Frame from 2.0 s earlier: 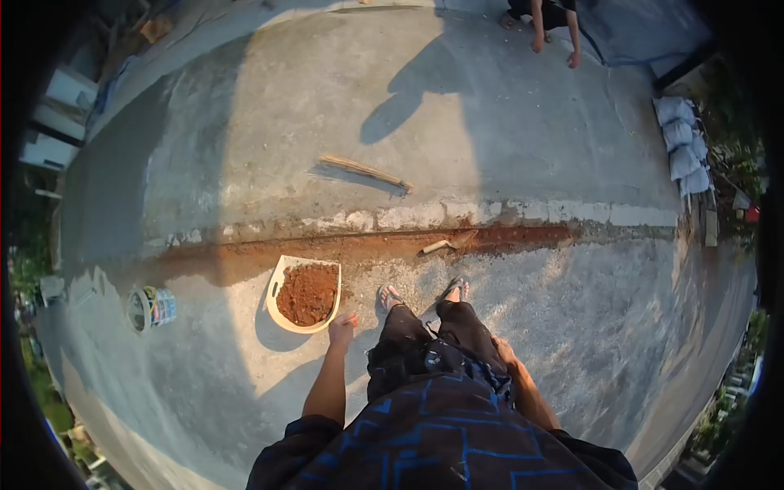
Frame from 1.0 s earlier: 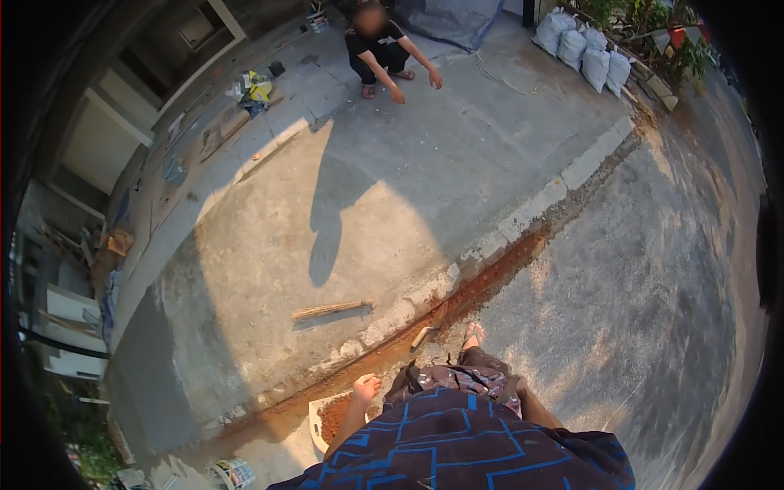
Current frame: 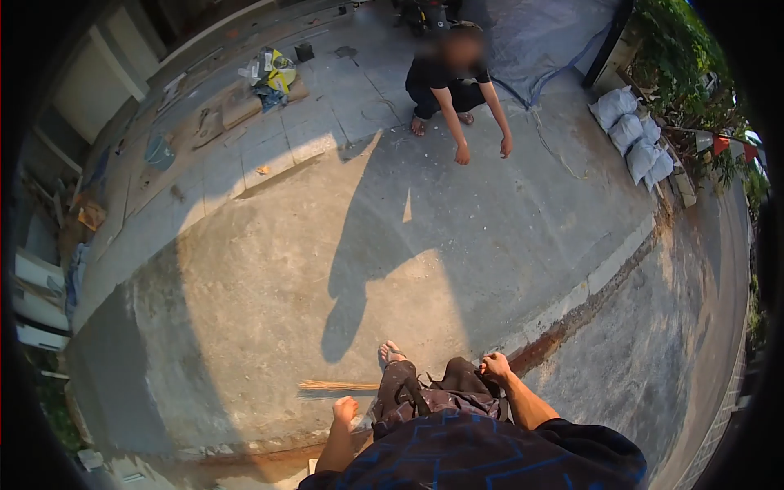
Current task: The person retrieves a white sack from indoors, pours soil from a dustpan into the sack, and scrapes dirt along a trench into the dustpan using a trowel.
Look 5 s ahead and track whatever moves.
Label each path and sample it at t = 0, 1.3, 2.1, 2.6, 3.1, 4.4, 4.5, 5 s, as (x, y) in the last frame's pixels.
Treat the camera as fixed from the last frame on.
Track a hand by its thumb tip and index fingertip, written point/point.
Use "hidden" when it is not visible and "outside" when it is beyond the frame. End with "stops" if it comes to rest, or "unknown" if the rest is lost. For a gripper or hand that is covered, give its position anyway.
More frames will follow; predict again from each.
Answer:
left hand: (351, 396)/(353, 393) (263, 173)/(263, 173) (256, 84)/(258, 88) (273, 54)/(274, 57) (296, 64)/(299, 64) (292, 13)/(291, 16) (291, 16)/(289, 19) (257, 4)/(256, 6)
right hand: (484, 356)/(482, 356) (347, 89)/(348, 92) (335, 94)/(332, 95) (363, 26)/(363, 29) (363, 16)/(363, 18) outside outside outside

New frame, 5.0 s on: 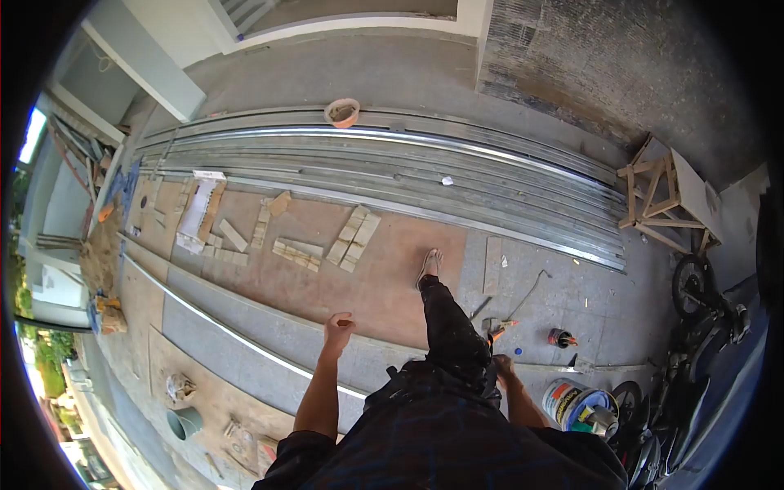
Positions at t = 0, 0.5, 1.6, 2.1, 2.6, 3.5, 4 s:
left hand: (354, 322)/(349, 313) (347, 198)/(346, 199) outside outside/(331, 1) outside outside outside
right hand: (491, 355)/(489, 356) (474, 128)/(473, 131) (421, 16)/(421, 18) outside outside outside outside

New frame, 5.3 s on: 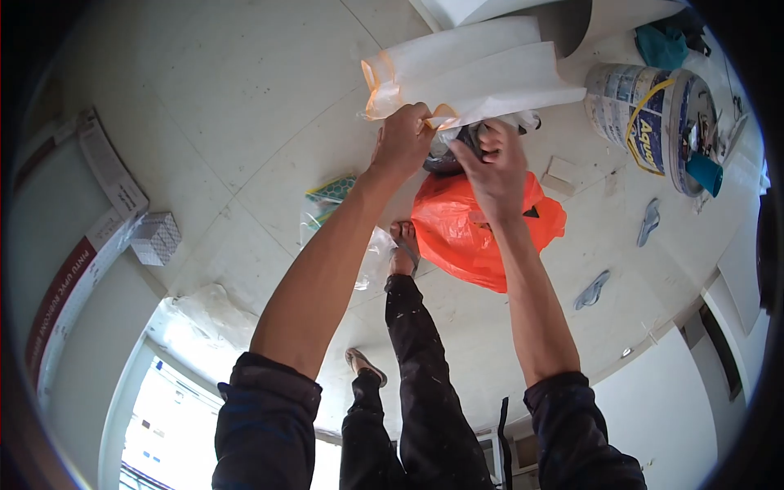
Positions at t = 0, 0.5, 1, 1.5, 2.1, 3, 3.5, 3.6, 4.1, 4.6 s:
white woven sack with orange trim: (472, 91) (476, 92) (456, 120) (590, 227) (424, 389) (381, 457) (410, 451) (409, 450) (330, 406) (282, 301)
left hand: (428, 122)/(424, 118) (451, 159)/(449, 150) (415, 181)/(413, 174) (488, 135)/(477, 127) (295, 401)/(343, 368) (300, 419)/(310, 403) (285, 370)/(298, 364) (286, 364)/(299, 364) (293, 457)/(294, 438) (213, 466)/(219, 443)
right hand: (475, 133)/(485, 131) (461, 120)/(473, 123) (536, 104)/(539, 107) (681, 406)/(688, 401) outside outside outside outside outside (705, 267)/(685, 262)

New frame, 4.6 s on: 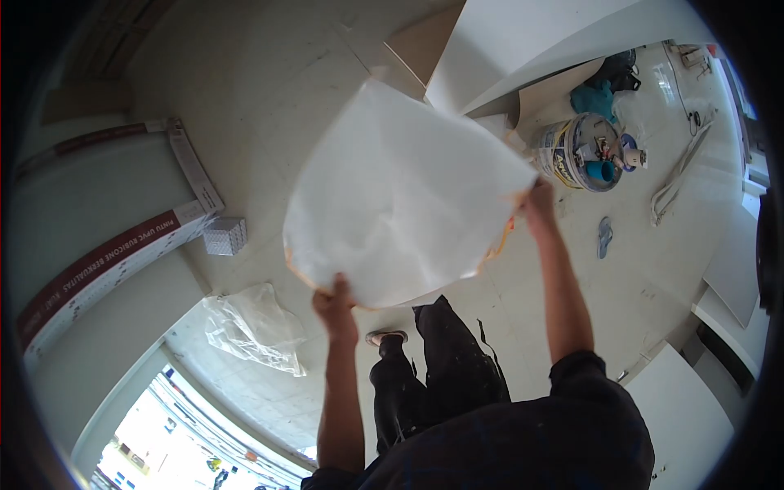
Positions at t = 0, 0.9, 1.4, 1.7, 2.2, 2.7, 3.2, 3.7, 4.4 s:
white woven sack with orange trim: (398, 196) (320, 381) (322, 437) (297, 475) outside (261, 484) outside (232, 476) (219, 483)
white woven sack with orange trim: (500, 129) (458, 146) (393, 252) hidden hidden hidden hidden hidden hidden
left hand: (340, 275)/(337, 277) (302, 463)/(304, 462) (333, 478)/(335, 478) outside outside (263, 485)/(267, 486) outside (243, 489)/outside (217, 483)/(218, 483)
right hand: (522, 172)/(515, 174) (474, 173)/(472, 162) (349, 368)/(357, 351) (299, 431)/(299, 426) (227, 428)/(228, 428) (198, 460)/(198, 457) (196, 428)/(197, 426) (189, 444)/(188, 441) (194, 442)/(195, 440)

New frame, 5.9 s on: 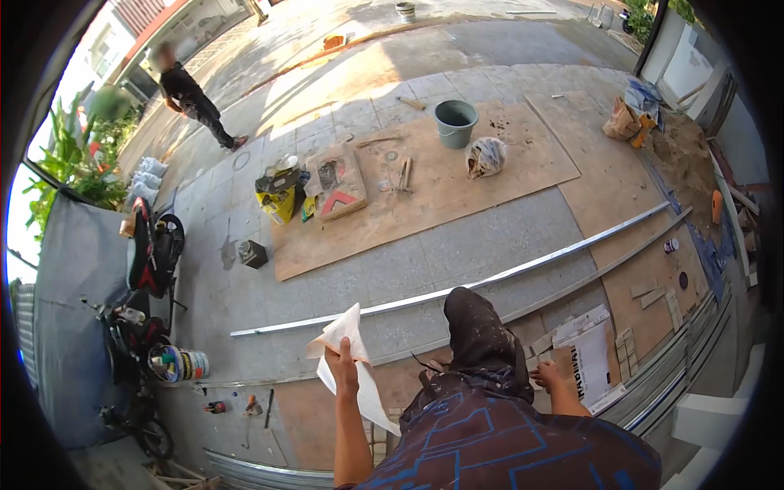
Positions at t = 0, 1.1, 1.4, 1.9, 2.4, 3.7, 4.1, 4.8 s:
white woven sack with orange trim: (349, 361) (397, 48) (389, 29) (365, 9) (347, 10) (303, 15) (305, 8) (315, 4)
left hand: (345, 335)/(343, 330) (388, 57)/(390, 53) (382, 35)/(385, 33) (355, 15)/(355, 14) (335, 18)/(331, 17) (303, 14)/(303, 16) (303, 9)/(303, 10) (311, 7)/(312, 8)
right hand: (535, 363)/(533, 363) (402, 53)/(408, 47) (394, 29)/(390, 29) (367, 5)/(366, 8) (349, 8)/(352, 9) (304, 14)/(305, 14) (304, 8)/(305, 9) outside/(318, 0)

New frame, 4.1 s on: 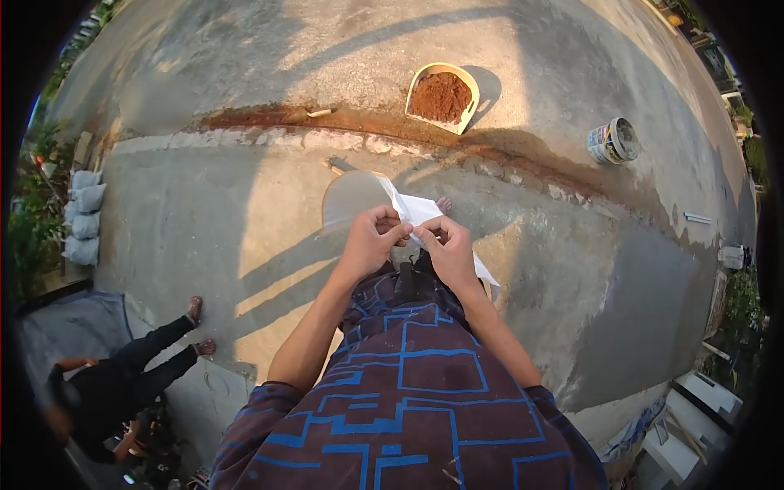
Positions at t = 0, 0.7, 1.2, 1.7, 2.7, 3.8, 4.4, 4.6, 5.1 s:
white woven sack with orange trim: (423, 220) (494, 95) (495, 51) (476, 41) (465, 21) (503, 24) (507, 27) (503, 2) (468, 17)
left hand: (409, 223)/(405, 223) (463, 95)/(462, 98) (454, 25)/(456, 31) (431, 23)/(427, 29) (429, 12)/(443, 12) (437, 4)/(449, 8) (482, 7)/(474, 6) (474, 3)/(453, 0) (421, 27)/(428, 22)
right hand: (419, 227)/(420, 230) (522, 77)/(521, 82) (501, 36)/(504, 32) (487, 29)/(480, 22) (523, 22)/(523, 17) (561, 32)/(550, 33) (521, 18)/(513, 16) (528, 1)/(525, 3) (521, 16)/(513, 19)

